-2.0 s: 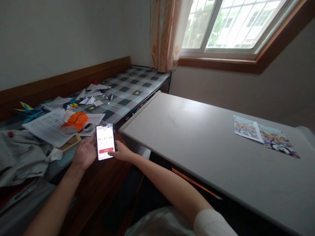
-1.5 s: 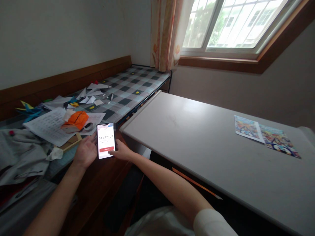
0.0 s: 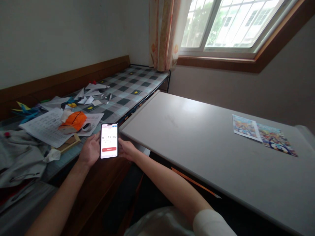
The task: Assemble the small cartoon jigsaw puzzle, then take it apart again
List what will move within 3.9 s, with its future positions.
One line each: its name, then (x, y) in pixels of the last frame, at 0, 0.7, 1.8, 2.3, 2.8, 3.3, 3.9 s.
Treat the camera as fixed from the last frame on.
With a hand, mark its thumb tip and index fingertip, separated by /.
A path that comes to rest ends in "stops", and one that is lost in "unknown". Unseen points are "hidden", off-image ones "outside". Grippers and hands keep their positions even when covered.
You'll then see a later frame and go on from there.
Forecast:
left hand: (98, 133)/(106, 129) (114, 147)/(104, 132) unknown
right hand: (117, 138)/(114, 145) (113, 142)/(110, 149) (137, 145)/(129, 141) (163, 132)/(155, 130) (264, 127)/(266, 125) (267, 139)/(298, 149) (277, 144)/(299, 146)

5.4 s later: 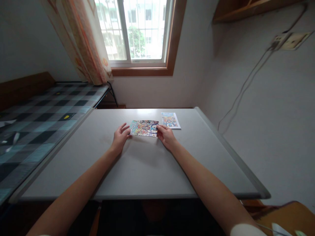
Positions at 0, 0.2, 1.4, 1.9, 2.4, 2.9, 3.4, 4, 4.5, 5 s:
left hand: (131, 129)/(129, 124) (141, 138)/(140, 128) (156, 168)/(166, 155) unknown
right hand: (155, 125)/(157, 127) (152, 128)/(155, 127) (149, 140)/(147, 137) (149, 139)/(148, 136) unknown

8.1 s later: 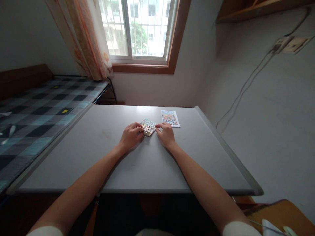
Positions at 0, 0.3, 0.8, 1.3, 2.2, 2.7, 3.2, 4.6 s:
right hand: (156, 127)/(154, 127) (147, 133)/(146, 132) (150, 132)/(148, 133) (151, 131)/(148, 131) (148, 133)/(146, 134) (148, 133)/(145, 134) (148, 133)/(146, 133) (148, 132)/(145, 131)

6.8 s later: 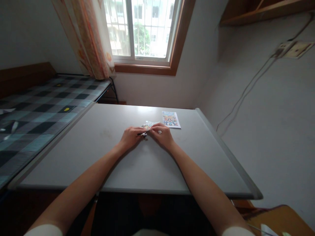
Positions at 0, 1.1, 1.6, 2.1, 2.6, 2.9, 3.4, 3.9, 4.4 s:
left hand: (142, 135)/(147, 131) (139, 127)/(141, 127) (146, 131)/(146, 130) (146, 131)/(146, 132) (146, 131)/(145, 131) (146, 131)/(145, 132) (145, 129)/(144, 130) (143, 129)/(142, 125) (146, 133)/(147, 133)
right hand: (150, 130)/(149, 131) (154, 128)/(153, 128) (145, 134)/(145, 134) (150, 131)/(150, 131) (150, 129)/(150, 130) (150, 128)/(150, 131) (148, 131)/(147, 133) stops

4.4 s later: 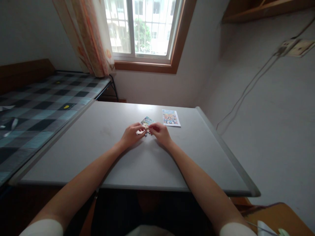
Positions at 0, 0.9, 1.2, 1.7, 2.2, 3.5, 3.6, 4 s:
left hand: (146, 131)/(147, 131) (135, 127)/(139, 124) (145, 133)/(143, 128) (141, 127)/(140, 129) (143, 125)/(143, 125) (146, 127)/(145, 124) stops
right hand: (149, 129)/(149, 128) (153, 129)/(151, 131) (155, 128)/(153, 128) (154, 128)/(152, 129) (149, 127)/(149, 127) (155, 124)/(155, 128) (154, 124)/(154, 128) (149, 128)/(149, 129)

